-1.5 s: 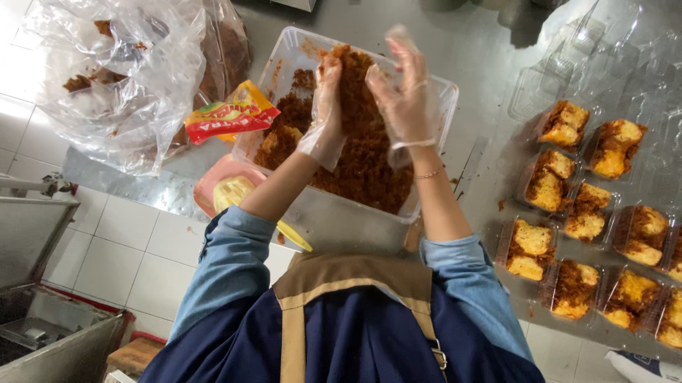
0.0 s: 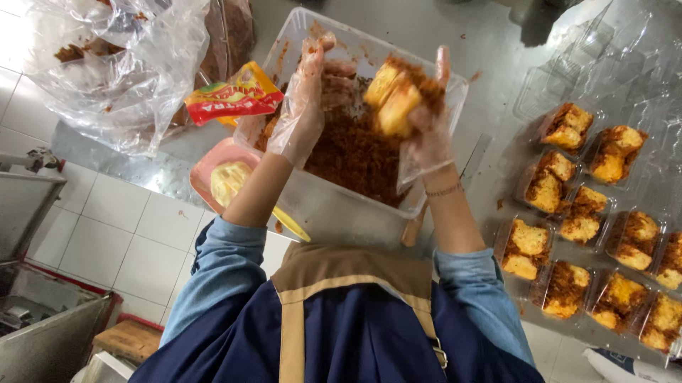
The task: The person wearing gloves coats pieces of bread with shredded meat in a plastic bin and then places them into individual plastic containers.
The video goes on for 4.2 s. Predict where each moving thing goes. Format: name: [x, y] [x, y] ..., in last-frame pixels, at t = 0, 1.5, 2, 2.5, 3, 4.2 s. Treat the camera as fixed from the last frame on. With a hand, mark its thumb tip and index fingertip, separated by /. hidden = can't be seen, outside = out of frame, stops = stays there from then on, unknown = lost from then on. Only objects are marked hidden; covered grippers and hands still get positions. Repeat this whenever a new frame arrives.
meat-coated bread piece: [401, 98] [375, 103] [366, 99] [372, 98] [363, 81] [363, 83]
left hand: [317, 48]/[336, 42] [368, 112]/[373, 59] [357, 92]/[353, 55] [378, 100]/[362, 62] [352, 57]/[339, 40] [350, 76]/[333, 48]
right hand: [417, 110]/[442, 48] [377, 80]/[382, 64] [374, 99]/[368, 78] [398, 66]/[388, 62] [355, 135]/[360, 117] [389, 92]/[392, 78]

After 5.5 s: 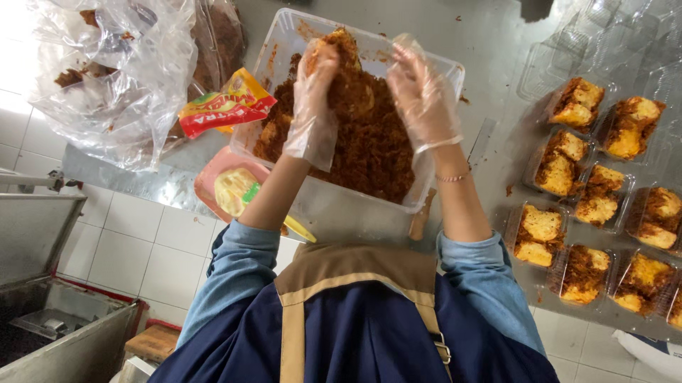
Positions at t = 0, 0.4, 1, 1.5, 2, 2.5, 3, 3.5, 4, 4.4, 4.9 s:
meat-coated bread piece: [345, 74] [371, 72] outside outside stops
meat-coated bread piece: [273, 136] [273, 136] [273, 136] [273, 136] [284, 127] [326, 140] [330, 139] [365, 125] [359, 126] [357, 130] [362, 124]
left hand: [327, 64]/[319, 45] [334, 65]/[347, 49] [344, 79]/[344, 61] [340, 89]/[333, 63] [360, 129]/[345, 127] [335, 132]/[335, 119] [340, 125]/[350, 94] [342, 120]/[351, 95] [342, 106]/[344, 87] [357, 104]/[362, 86] [358, 120]/[356, 101]
right hand: [388, 70]/[386, 49] [354, 96]/[400, 31] outside outside [494, 112]/[496, 96] [331, 161]/[311, 117] [327, 152]/[313, 131] [381, 127]/[357, 73] [396, 108]/[400, 101] [362, 122]/[359, 97] [367, 111]/[364, 100]

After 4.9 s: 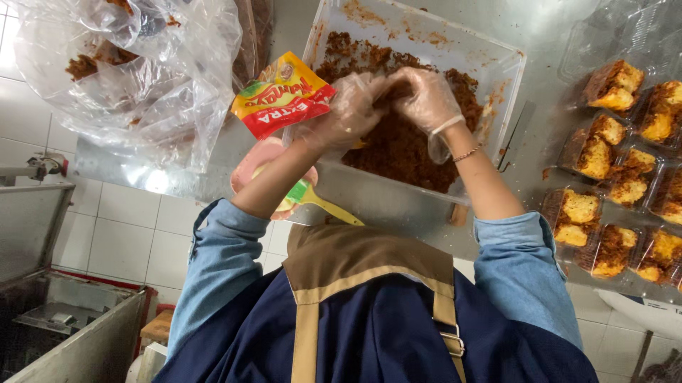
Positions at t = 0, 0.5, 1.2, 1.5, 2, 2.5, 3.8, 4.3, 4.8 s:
meat-coated bread piece: [382, 112] [389, 112] [381, 116] [379, 118] [375, 122] [418, 71] [455, 58] [456, 65] [469, 81]
left hand: [388, 111]/[386, 90] [376, 117]/[378, 105] [374, 110]/[367, 92] [371, 101]/[358, 97] [362, 88]/[356, 71] [414, 86]/[398, 54] [415, 59]/[427, 33] [434, 63]/[402, 29] [451, 75]/[441, 35]
right hand: [395, 100]/[391, 88] [403, 110]/[393, 95] [388, 117]/[392, 97] [393, 104]/[385, 87] [365, 147]/[373, 78] [400, 99]/[402, 52] [434, 84]/[494, 39] [445, 98]/[510, 42] [421, 113]/[483, 44]

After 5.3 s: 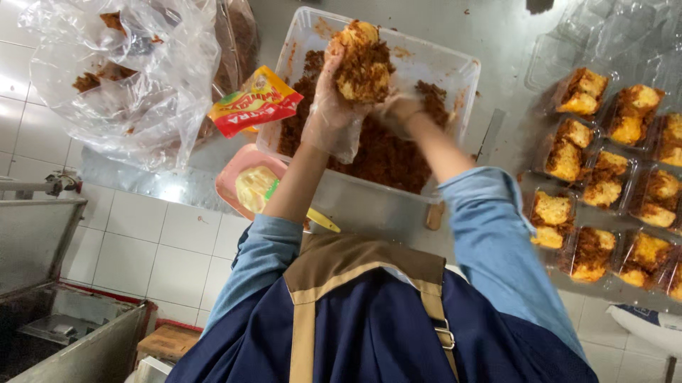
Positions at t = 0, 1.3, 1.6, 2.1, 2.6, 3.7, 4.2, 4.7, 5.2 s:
meat-coated bread piece: [360, 64] [378, 73] [378, 75] [364, 82] [357, 79] [374, 73] [375, 82] [375, 77] [374, 71]
left hand: [338, 55]/[362, 45] [352, 58]/[383, 54] [360, 58]/[389, 59] [369, 74]/[361, 56] [364, 109]/[337, 60] [371, 114]/[366, 67] [371, 119]/[365, 67] [383, 103]/[377, 63] [368, 73]/[379, 60]
right hand: [382, 109]/[391, 105] [392, 68]/[379, 48] [368, 70]/[373, 53] [377, 69]/[374, 45] [365, 125]/[363, 117] [384, 63]/[387, 41] [388, 69]/[390, 58] [376, 96]/[385, 68] [379, 97]/[388, 79]

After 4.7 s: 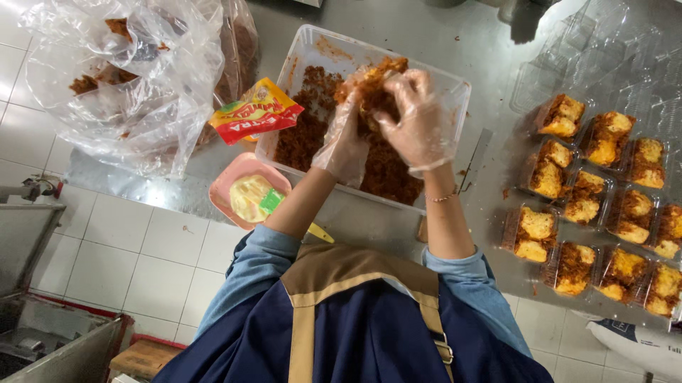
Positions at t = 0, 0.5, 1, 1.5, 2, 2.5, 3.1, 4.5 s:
meat-coated bread piece: [373, 89] [372, 84] [372, 78] [376, 87] [377, 86] [372, 88] [360, 85] [363, 100]
left hand: [380, 114]/[374, 77] [366, 86]/[376, 74] [373, 88]/[369, 68] [373, 89]/[366, 66] [372, 102]/[366, 63] [384, 127]/[377, 81] [359, 92]/[367, 70] [366, 98]/[368, 83]
right hand: [373, 107]/[383, 82] [376, 108]/[385, 91] [381, 109]/[393, 92] [381, 78]/[396, 67] [406, 58]/[404, 61] [394, 71]/[392, 73] [360, 100]/[376, 56] [387, 103]/[395, 76]

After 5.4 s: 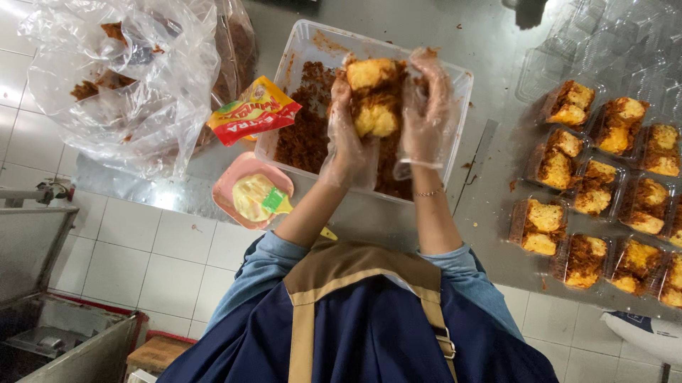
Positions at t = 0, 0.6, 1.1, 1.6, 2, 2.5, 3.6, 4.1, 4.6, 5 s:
meat-coated bread piece: [374, 96] [406, 94] [419, 113] [425, 122] [412, 117] [403, 122] [403, 136] [393, 137] [400, 137] [401, 125]
left hand: [353, 100]/[364, 79] [353, 86]/[349, 67] [368, 106]/[372, 95] [380, 126]/[384, 122] [407, 121]/[403, 100] [408, 89]/[407, 79] [416, 124]/[426, 105] [406, 97]/[402, 85] [403, 114]/[404, 97] [373, 108]/[369, 95]
right hand: [402, 87]/[412, 63] [396, 102]/[432, 57] [420, 106]/[455, 76] [431, 108]/[435, 99] [411, 131]/[424, 97] [402, 123]/[410, 96] [428, 103]/[411, 88] [424, 106]/[412, 103] [413, 107]/[409, 100] [430, 110]/[429, 108]

